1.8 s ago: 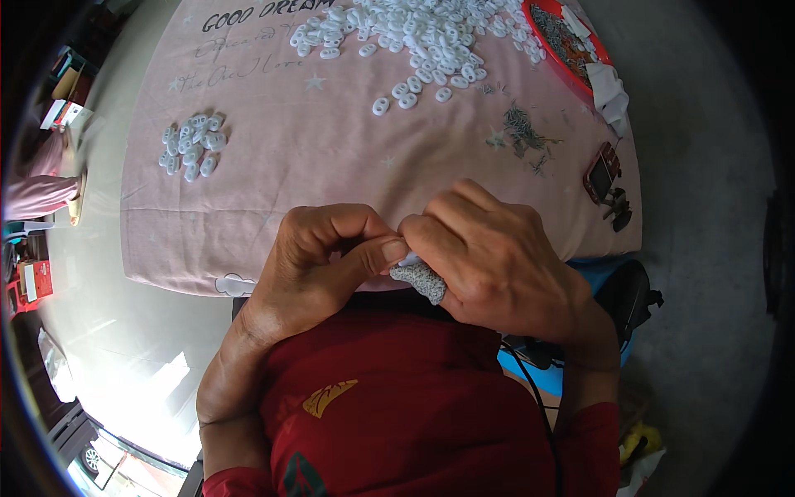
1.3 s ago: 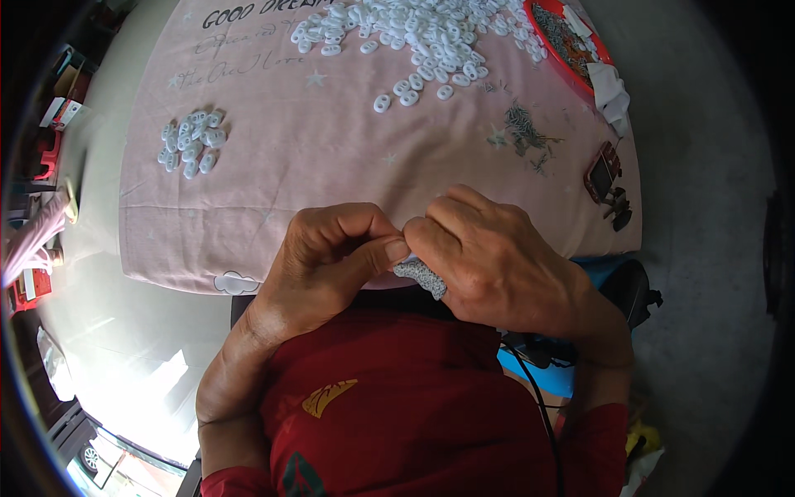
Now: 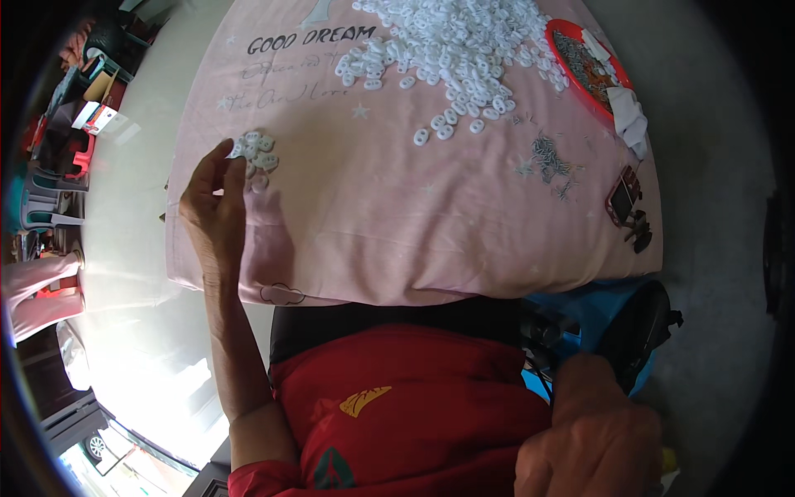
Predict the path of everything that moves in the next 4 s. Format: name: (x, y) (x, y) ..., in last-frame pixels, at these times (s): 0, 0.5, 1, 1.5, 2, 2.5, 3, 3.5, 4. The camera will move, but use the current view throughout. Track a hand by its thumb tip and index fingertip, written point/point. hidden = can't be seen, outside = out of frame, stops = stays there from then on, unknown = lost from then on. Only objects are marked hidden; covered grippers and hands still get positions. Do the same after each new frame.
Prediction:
white oval plastic piece: (421, 137) (441, 163) (462, 193) (464, 196) (461, 192) (453, 190) (433, 189) (415, 171) (400, 154)
left hand: (246, 154)/(241, 137) (432, 139)/(427, 128) (457, 188)/(454, 185) (456, 195)/(458, 187) (454, 197)/(457, 188) (443, 197)/(452, 179) (428, 197)/(430, 184) (447, 157)/(452, 129) (402, 66)/(395, 58)

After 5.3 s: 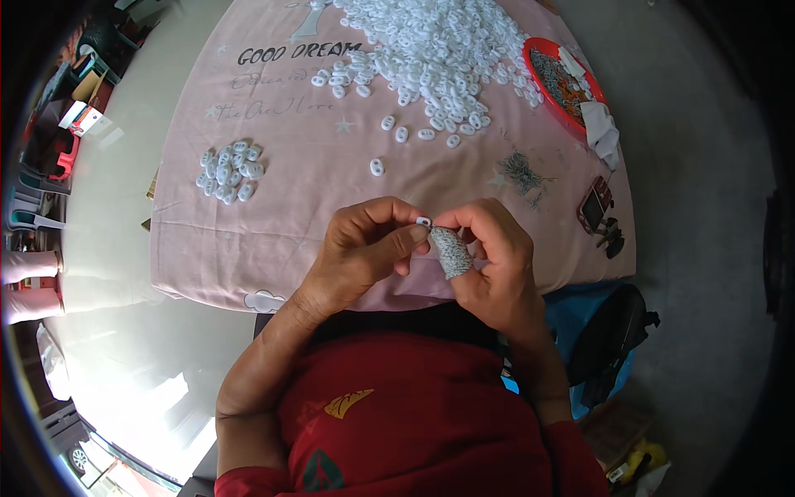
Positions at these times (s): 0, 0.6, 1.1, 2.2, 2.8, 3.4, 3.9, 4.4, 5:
white oval plastic piece: (424, 222) (417, 234) (421, 239) (425, 238) (426, 236) (427, 240) (429, 246) (419, 228) (422, 237)
left hand: (416, 228)/(426, 225) (409, 238)/(422, 238) (416, 243)/(424, 244) (418, 244)/(426, 239) (420, 244)/(428, 237) (422, 249)/(430, 239) (420, 251)/(427, 248) (413, 231)/(425, 233) (414, 234)/(426, 241)
right hand: (450, 240)/(450, 221) (459, 248)/(449, 234) (451, 250)/(448, 239) (453, 252)/(452, 237) (460, 254)/(454, 237) (455, 260)/(458, 242) (452, 256)/(457, 240) (455, 239)/(453, 224) (449, 244)/(445, 232)

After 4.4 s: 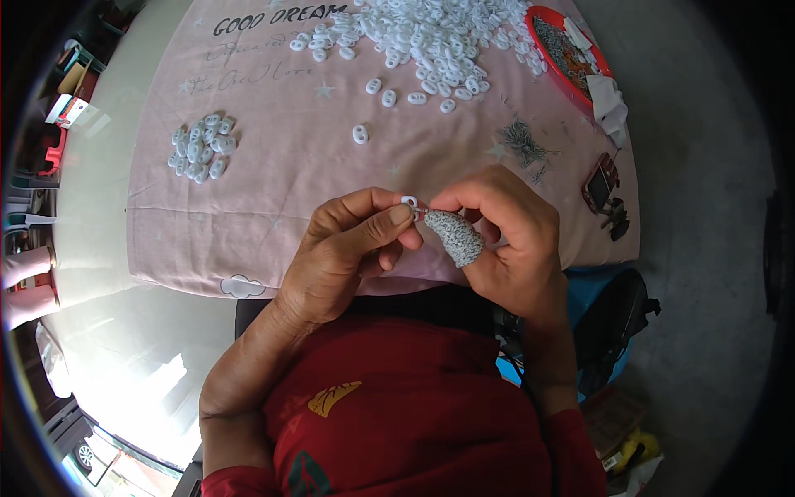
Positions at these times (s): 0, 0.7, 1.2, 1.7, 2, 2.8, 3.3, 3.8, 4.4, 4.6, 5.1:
white oval plastic piece: (360, 134) (360, 134) (360, 134) (360, 134) (360, 134) (360, 134) (360, 134) (360, 134) (360, 134) (401, 168) (402, 214)
white oval plastic piece: (409, 204) (413, 215) (400, 206) (402, 208) (406, 213) (354, 189) (374, 197) (387, 211) (349, 195) (353, 193) (391, 220)
small metal spring pin: (422, 210) (421, 216) (411, 207) hidden hidden (364, 188) (384, 200) (394, 208) (359, 192) (363, 190) (401, 223)
left hand: (402, 208)/(415, 210) (403, 211)/(417, 219) (392, 202)/(407, 210) (392, 206)/(408, 214) (399, 214)/(411, 217) (343, 185)/(356, 200) (363, 194)/(379, 202) (371, 205)/(391, 210) (336, 190)/(355, 200) (339, 188)/(355, 198) (373, 217)/(395, 210)
right hand: (451, 217)/(449, 200) (444, 222)/(439, 209) (434, 219)/(427, 201) (432, 214)/(428, 202) (440, 220)/(431, 209) (400, 147)/(374, 123) (422, 209)/(408, 183) (417, 210)/(411, 199) (444, 172)/(428, 148) (435, 178)/(412, 153) (438, 219)/(412, 193)

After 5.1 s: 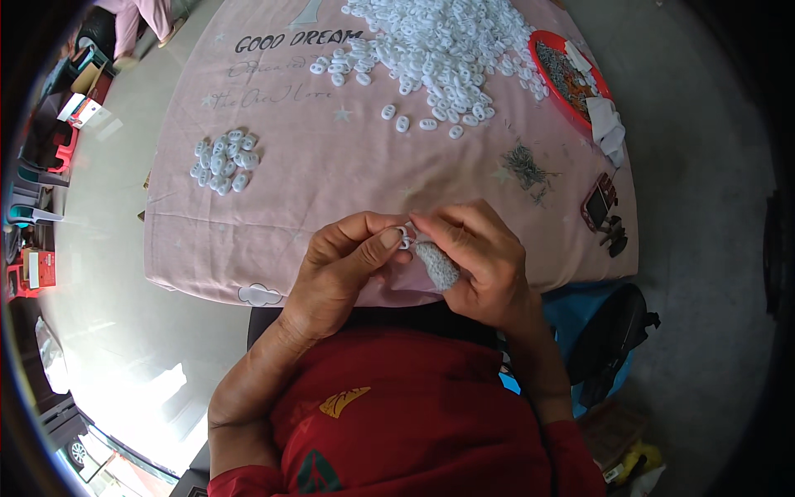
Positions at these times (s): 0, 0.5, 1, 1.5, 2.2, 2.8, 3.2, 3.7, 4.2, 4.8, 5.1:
white oval plastic piece: (414, 231) (424, 231) (423, 233) (426, 238) (436, 232) (442, 190) stops
white oval plastic piece: (402, 237) (395, 237) (403, 240) (400, 234) (400, 228) (402, 220) (416, 233) (417, 238) (419, 241) (415, 245) (414, 235)
small metal spring pin: (411, 240) (404, 241) (412, 242) (408, 238) (409, 231) (410, 222) (423, 232) (424, 239) (424, 243) (423, 238) (423, 236)
left hand: (387, 234)/(406, 228) (384, 231)/(408, 223) (390, 236)/(410, 230) (386, 228)/(410, 227) (388, 224)/(406, 226) (389, 216)/(410, 226) (403, 229)/(421, 233) (401, 234)/(420, 232) (409, 243)/(417, 239) (412, 250)/(416, 251) (403, 232)/(418, 237)
right hand: (445, 236)/(422, 212) (443, 246)/(436, 222) (441, 251)/(420, 214) (436, 254)/(427, 228) (445, 253)/(432, 208) (445, 235)/(440, 203) (445, 241)/(438, 225) (449, 244)/(441, 230) (452, 248)/(442, 236) (446, 253)/(438, 244) (449, 244)/(435, 223)

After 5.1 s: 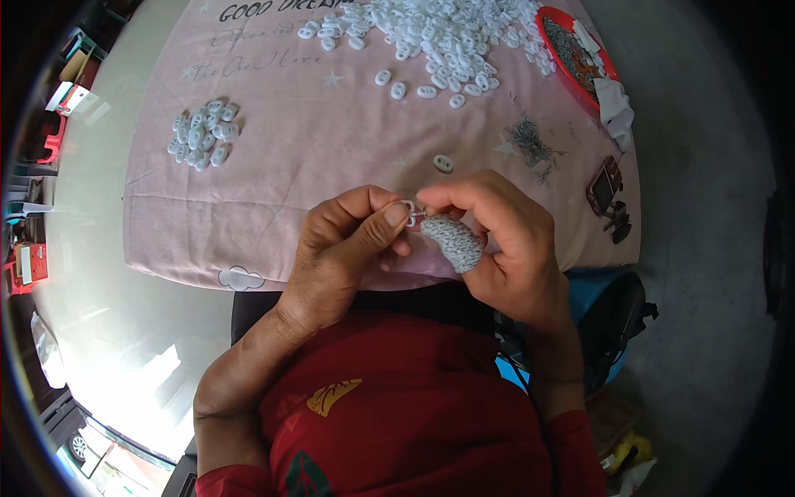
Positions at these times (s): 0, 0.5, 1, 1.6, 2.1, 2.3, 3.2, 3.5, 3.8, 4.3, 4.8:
left hand: (397, 209)/(414, 215) (401, 218)/(412, 227) (402, 222)/(412, 232) (404, 213)/(414, 223) (404, 214)/(412, 226) (396, 206)/(407, 222) (407, 228)/(411, 233) (403, 220)/(412, 224) (398, 206)/(420, 206) (407, 214)/(427, 204) (405, 216)/(420, 217)
right hand: (449, 223)/(435, 200) (455, 226)/(438, 212) (446, 234)/(437, 222) (463, 223)/(442, 206) (456, 229)/(434, 212) (461, 220)/(445, 198) (456, 236)/(436, 222) (455, 231)/(432, 214) (446, 227)/(443, 210) (443, 236)/(445, 219) (452, 215)/(447, 198)

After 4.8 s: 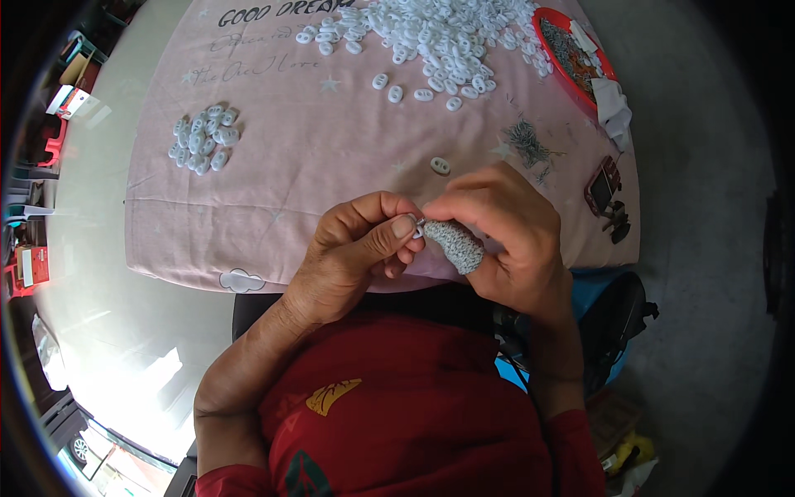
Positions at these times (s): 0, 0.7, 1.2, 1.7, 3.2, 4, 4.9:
white oval plastic piece: (440, 165) (440, 165) (440, 165) (440, 165) (438, 218) (429, 216) (424, 214)
white oval plastic piece: (416, 226) (410, 231) (403, 236) (399, 250) hidden (400, 220) (398, 221)
left hand: (403, 218)/(418, 219) (401, 223)/(414, 224) (392, 223)/(407, 227) (393, 231)/(401, 238) (406, 225)/(406, 229) (404, 228)/(399, 230) (406, 227)/(398, 228)
right hand: (449, 217)/(444, 199) (438, 227)/(428, 216) (441, 223)/(421, 201) (439, 237)/(418, 226) (448, 229)/(445, 209) (447, 233)/(437, 209) (444, 226)/(430, 207)

